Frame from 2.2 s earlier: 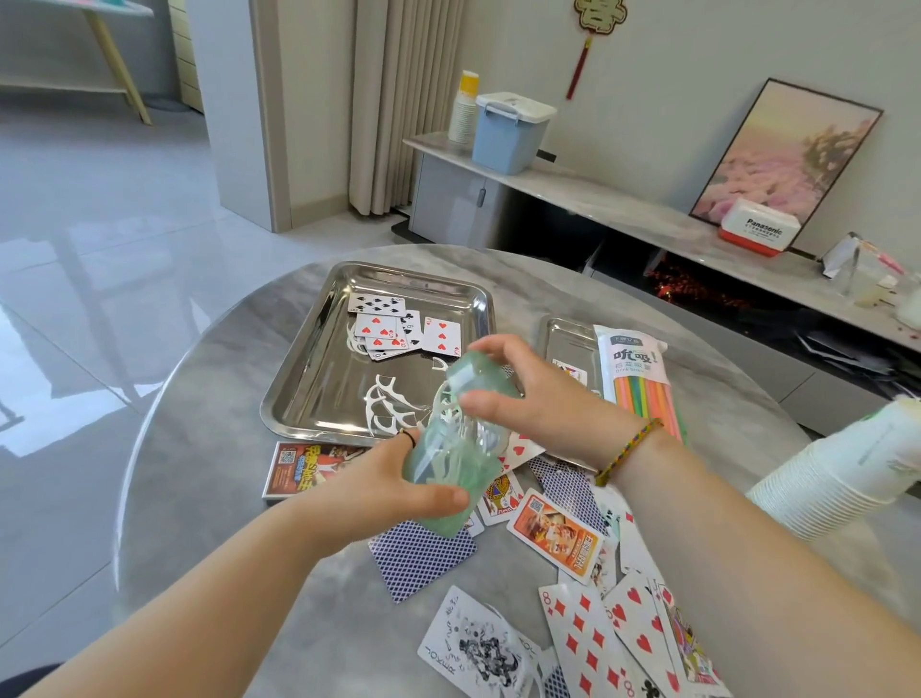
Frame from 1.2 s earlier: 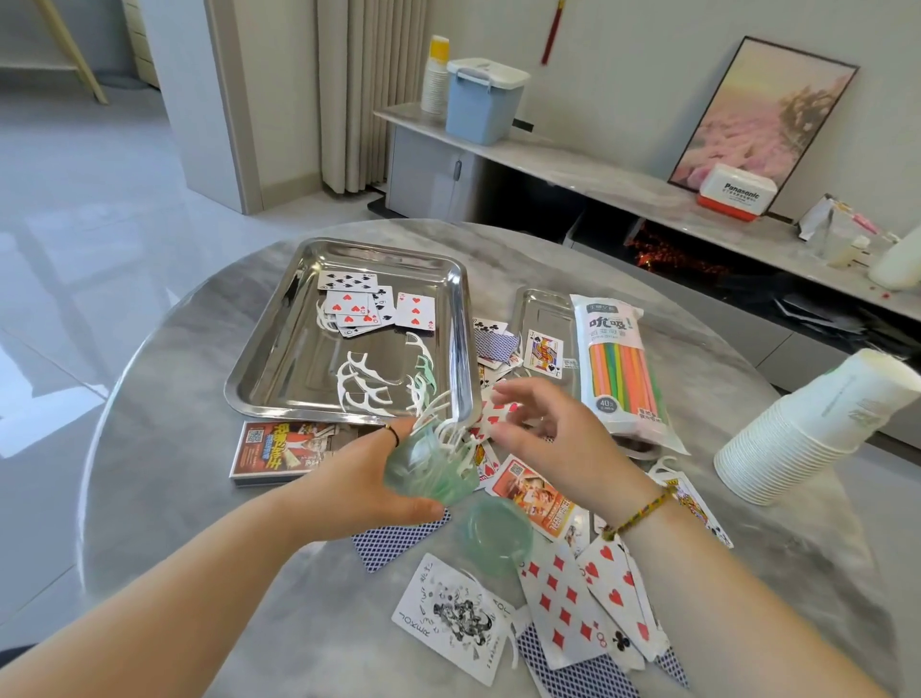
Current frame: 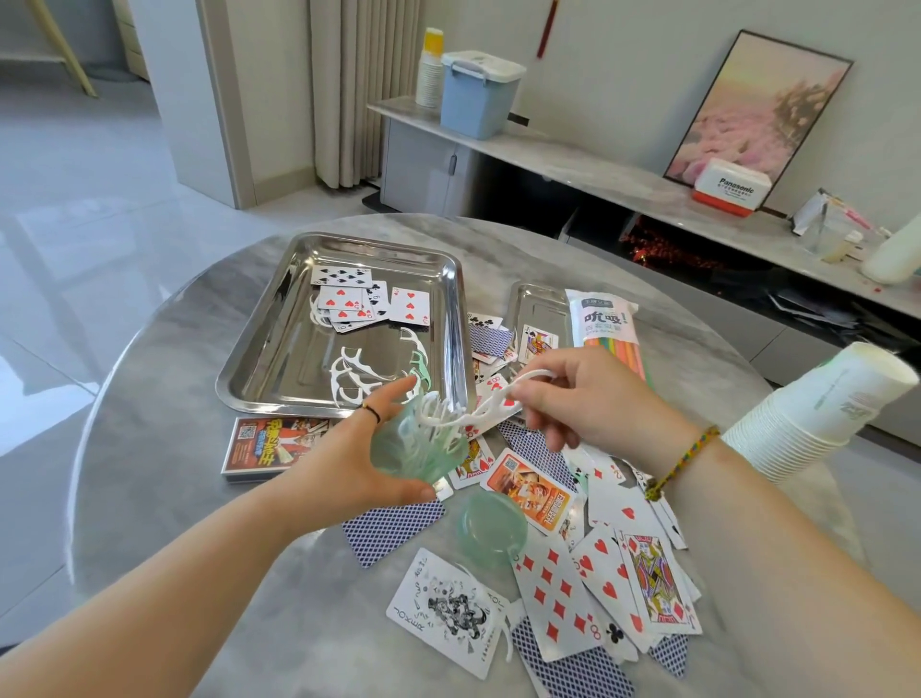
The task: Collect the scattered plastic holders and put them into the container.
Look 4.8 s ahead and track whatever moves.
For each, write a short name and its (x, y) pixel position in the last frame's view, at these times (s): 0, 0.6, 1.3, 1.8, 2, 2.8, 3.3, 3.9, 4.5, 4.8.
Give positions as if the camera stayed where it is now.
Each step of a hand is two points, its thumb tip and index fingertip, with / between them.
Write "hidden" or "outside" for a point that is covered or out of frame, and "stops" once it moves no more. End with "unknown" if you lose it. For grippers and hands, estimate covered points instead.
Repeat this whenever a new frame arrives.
green translucent container: (417, 443) (413, 446) (388, 418) (387, 415) (393, 418) (389, 415) (380, 408) (388, 415) (431, 458) (452, 491)
white plastic floss pick: (519, 384) (519, 384) (510, 364) (522, 347) (457, 354) hidden hidden hidden hidden hidden
white plastic floss pick: hidden hidden hidden hidden hidden hidden hidden hidden (487, 431) (485, 479)
left hand: (441, 497)/(425, 367) (441, 490)/(423, 394) (417, 454)/(390, 363) (415, 453)/(385, 365) (422, 459)/(395, 365) (416, 448)/(378, 355) (410, 443)/(371, 354) (414, 445)/(377, 350) (449, 496)/(431, 388) (469, 529)/(458, 415)
right hand: (502, 385)/(505, 405) (547, 389)/(534, 394) (510, 380)/(523, 378) (514, 356)/(517, 342) (443, 362)/(453, 351) (463, 344)/(464, 348) (517, 344)/(511, 357) (523, 363)/(529, 366) (510, 434)/(518, 430) (500, 474)/(513, 479)

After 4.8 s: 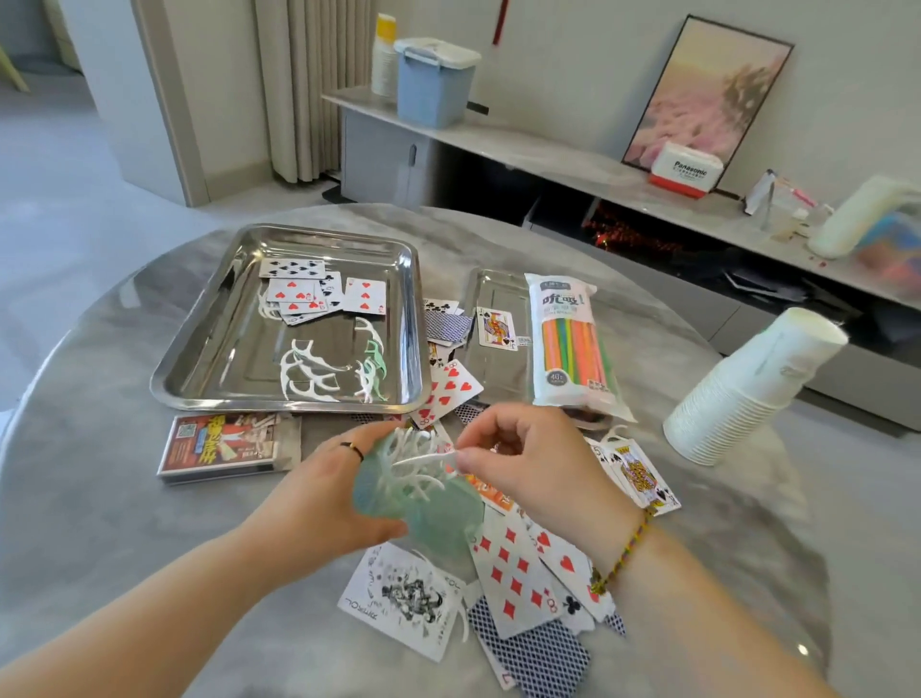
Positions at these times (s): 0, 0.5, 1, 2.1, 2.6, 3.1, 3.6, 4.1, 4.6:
green translucent container: (400, 475) (390, 471) (384, 468) (389, 472) (389, 470) (389, 470) (385, 459) (390, 465) (382, 466)
white plastic floss pick: (426, 459) (410, 489) (409, 489) (412, 496) (413, 493) (417, 490) hidden hidden hidden
white plastic floss pick: hidden hidden (600, 440) hidden hidden (504, 426) (404, 443) (414, 472) (409, 476)
right hand: (443, 453)/(452, 456) (521, 427)/(509, 425) (595, 445)/(591, 444) (588, 479)/(583, 495) (584, 479)/(581, 483) (477, 421)/(483, 427) (396, 426)/(384, 424) (468, 449)/(467, 438) (601, 432)/(603, 445)

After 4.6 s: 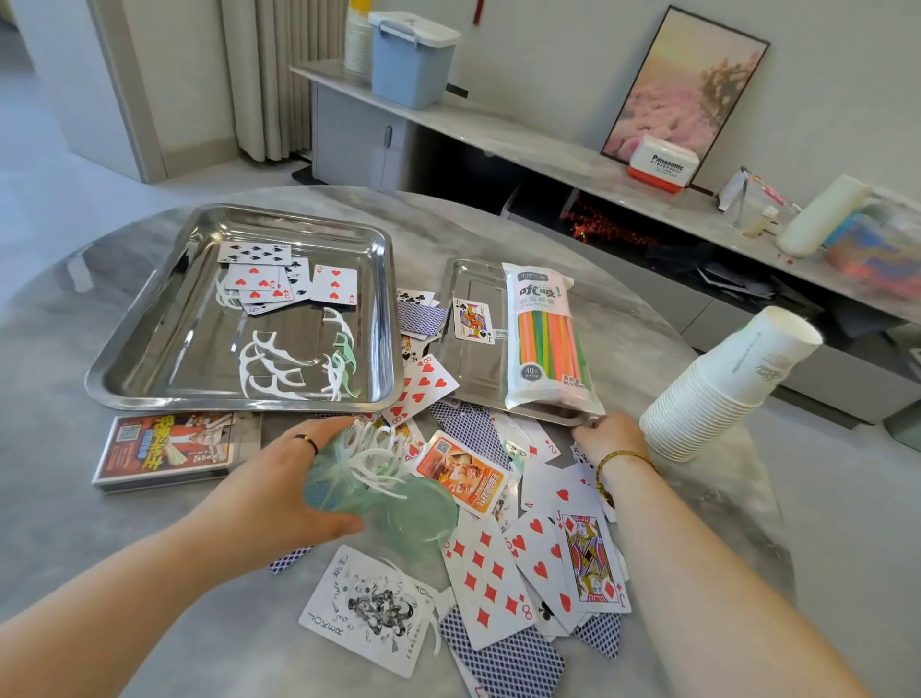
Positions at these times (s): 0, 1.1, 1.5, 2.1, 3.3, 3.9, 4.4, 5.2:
white plastic floss pick: hidden (578, 469) (563, 473) (421, 466) (374, 461) hidden hidden hidden
green plastic floss pick: (515, 461) (515, 461) (515, 461) (515, 461) (515, 461) (515, 461) (509, 457) (508, 432)
left hand: (377, 515)/(359, 395) (376, 522)/(363, 400) (379, 519)/(367, 396) (380, 503)/(356, 381) (391, 528)/(388, 401) (375, 517)/(366, 395) stops
right hand: (579, 430)/(580, 443) (578, 459)/(572, 447) (575, 472)/(582, 469) (446, 460)/(449, 464) (368, 468)/(360, 455) (512, 459)/(523, 447) (530, 451)/(525, 459) (504, 430)/(506, 422)

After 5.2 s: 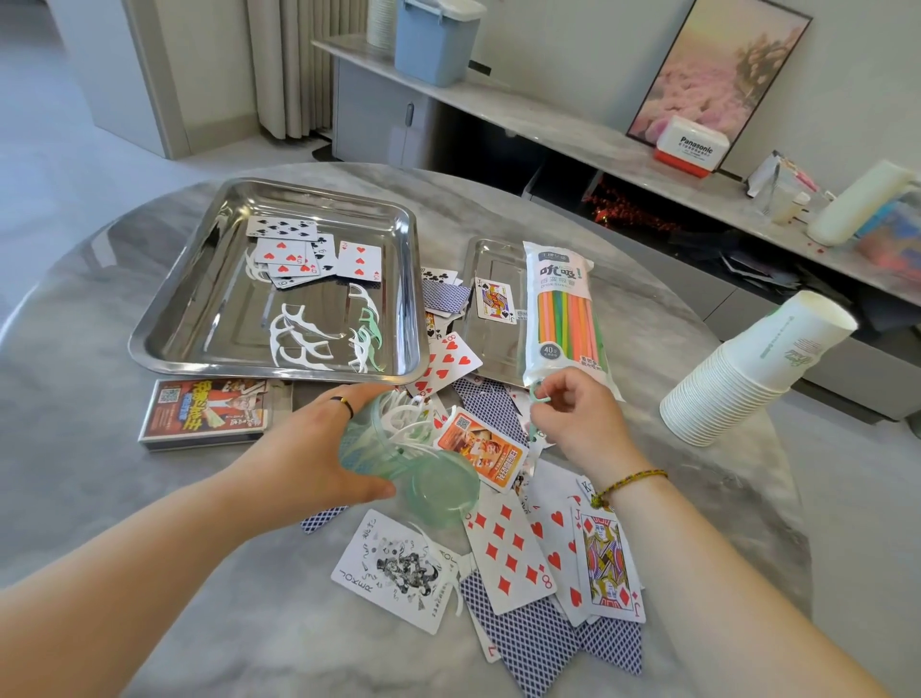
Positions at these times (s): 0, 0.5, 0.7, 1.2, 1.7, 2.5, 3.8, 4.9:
green translucent container: (384, 439) (393, 446) (390, 445) (379, 439) (357, 446) (348, 438) (329, 401) (338, 392)
green plastic floss pick: (535, 406) (460, 408) (441, 430) hidden hidden hidden hidden hidden
white plastic floss pick: (458, 587) (458, 587) (458, 587) (458, 587) (449, 584) (444, 581) (426, 576) (385, 395)
left hand: (405, 484)/(400, 368) (417, 495)/(414, 375) (417, 489)/(414, 373) (399, 484)/(393, 369) (381, 495)/(366, 381) (372, 487)/(355, 367) (362, 455)/(335, 330) (365, 432)/(339, 323)
right hand: (529, 406)/(533, 397) (432, 414)/(434, 413) (412, 434)/(412, 442) (453, 540)/(461, 536) (449, 556)/(448, 548) (454, 540)/(450, 539) (424, 553)/(430, 560) (454, 380)/(447, 371)

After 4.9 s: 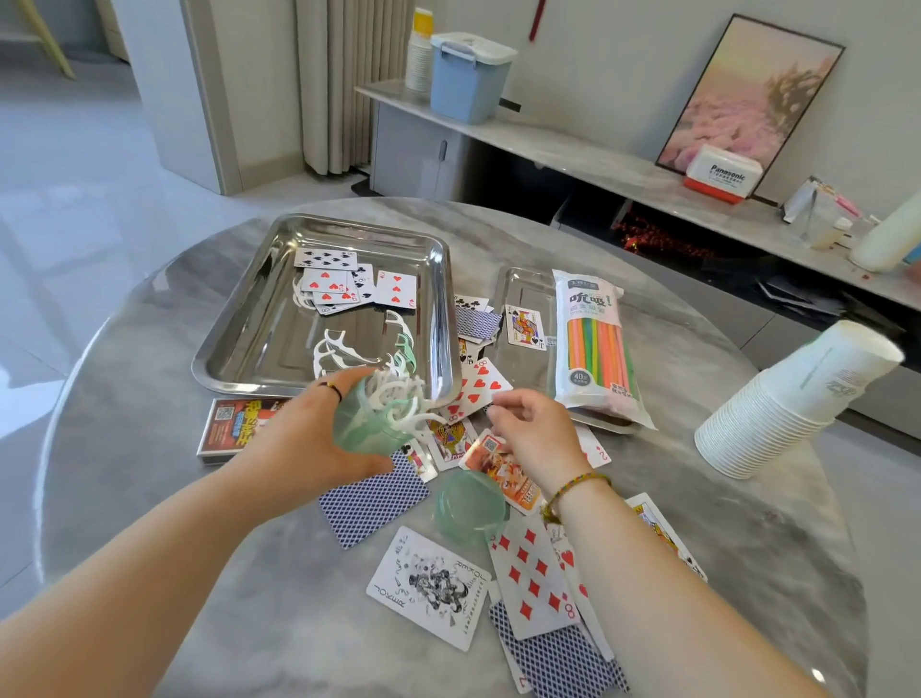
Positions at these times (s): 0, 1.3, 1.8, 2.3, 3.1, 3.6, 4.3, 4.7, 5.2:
green translucent container: (377, 414) (329, 367) (280, 340) (298, 335) (302, 345) (328, 365) (321, 359) (295, 343) (303, 352)
large steel tray: (334, 309) (313, 300) (262, 281) stops
white plastic floss pick: hidden hidden hidden hidden (413, 323) (379, 305) (368, 364) (340, 344) (352, 352)
left hand: (401, 453)/(379, 349) (352, 404)/(327, 311) (315, 373)/(271, 292) (335, 372)/(300, 291) (337, 375)/(305, 287) (350, 392)/(326, 303) (340, 382)/(312, 291) (321, 371)/(288, 282) (329, 377)/(299, 288)
right hand: (485, 405)/(478, 396) (419, 332)/(418, 356) (424, 296)/(420, 291) (418, 303)/(422, 302) (423, 330)/(420, 331) (396, 305)/(387, 286) (404, 326)/(408, 306) (406, 305)/(414, 303) (410, 333)/(420, 326)

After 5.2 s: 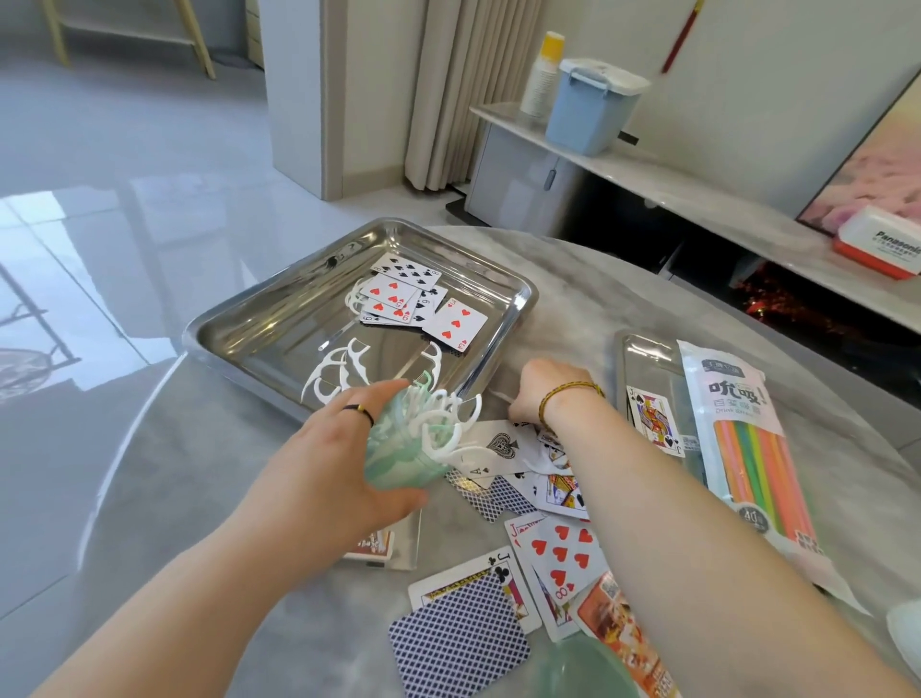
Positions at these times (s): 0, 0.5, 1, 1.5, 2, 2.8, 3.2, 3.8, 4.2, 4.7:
green translucent container: (407, 440) (416, 444) (435, 463) (428, 456) (419, 445) (417, 440) (451, 469) (454, 480) (460, 490) (452, 483)
white plastic floss pick: (523, 357) (542, 344) (473, 459) (483, 435) hidden hidden hidden hidden hidden hidden
white plastic floss pick: hidden hidden hidden hidden (481, 561) (529, 477) (529, 464) (513, 462) hidden hidden
left hand: (434, 479)/(415, 357) (438, 484)/(424, 362) (456, 504)/(447, 377) (451, 499)/(433, 381) (443, 490)/(415, 371) (441, 487)/(413, 366) (463, 513)/(455, 383) (473, 516)/(467, 387) (485, 536)/(476, 401) (474, 525)/(464, 393)
right hand: (516, 405)/(531, 400) (538, 358)/(536, 348) (482, 453)/(477, 442) (480, 429)/(493, 428) (474, 550)/(462, 521) (527, 483)/(520, 497) (529, 455)/(542, 488) (540, 443)/(525, 447) (528, 418)/(519, 418) (588, 471)/(581, 451)

